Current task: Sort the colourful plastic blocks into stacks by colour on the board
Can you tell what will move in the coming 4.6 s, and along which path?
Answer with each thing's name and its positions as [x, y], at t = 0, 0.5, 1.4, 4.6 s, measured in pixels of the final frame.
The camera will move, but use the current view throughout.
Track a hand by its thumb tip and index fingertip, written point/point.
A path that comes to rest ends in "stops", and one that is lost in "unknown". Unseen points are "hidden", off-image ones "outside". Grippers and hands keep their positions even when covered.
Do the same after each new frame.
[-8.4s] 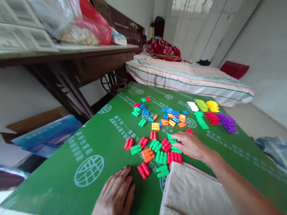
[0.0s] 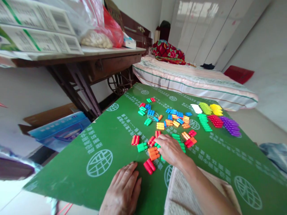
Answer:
green ridged plastic block: [162, 159] [162, 159] [165, 159] [209, 124]
right hand: [159, 148]/[155, 146] [163, 148]/[156, 138] [166, 164]/[165, 166] [210, 127]/[209, 120]

